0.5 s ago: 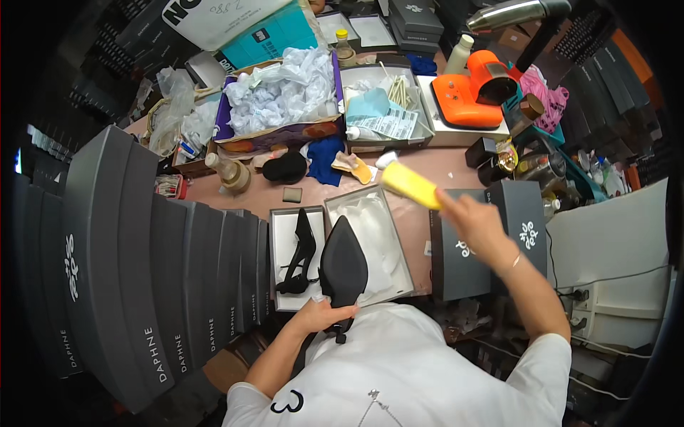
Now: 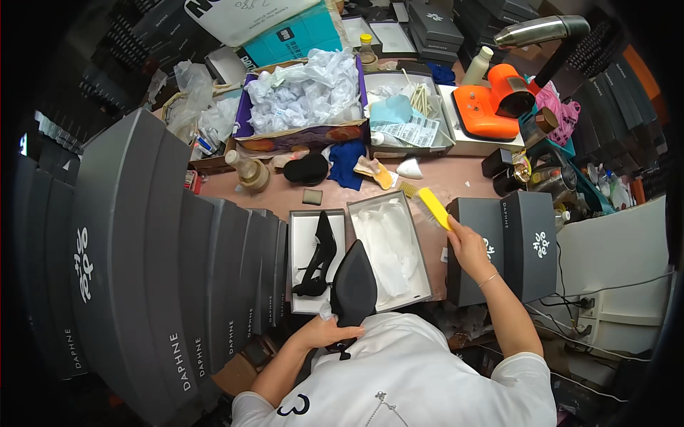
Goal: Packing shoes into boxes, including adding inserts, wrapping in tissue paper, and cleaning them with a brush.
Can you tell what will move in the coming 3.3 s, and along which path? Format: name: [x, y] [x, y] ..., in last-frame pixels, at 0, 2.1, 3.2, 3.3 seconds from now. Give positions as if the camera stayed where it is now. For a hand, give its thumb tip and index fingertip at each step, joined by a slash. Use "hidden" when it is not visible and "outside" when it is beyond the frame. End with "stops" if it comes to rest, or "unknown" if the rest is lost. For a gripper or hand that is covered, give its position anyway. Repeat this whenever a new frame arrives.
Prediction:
black high-heeled shoe: [354, 288] [371, 279] [328, 268] [329, 266]
yellow brush: [434, 208] [431, 272] hidden hidden
round black sponge pad: [296, 171] [379, 213] [386, 282] [379, 291]
left hand: [360, 332]/[360, 321] [392, 313]/[389, 306] [302, 270]/[342, 260] [302, 269]/[342, 259]
right hand: [451, 235]/[449, 219] [381, 225]/[380, 219] [406, 291]/[390, 283] [398, 301]/[380, 294]

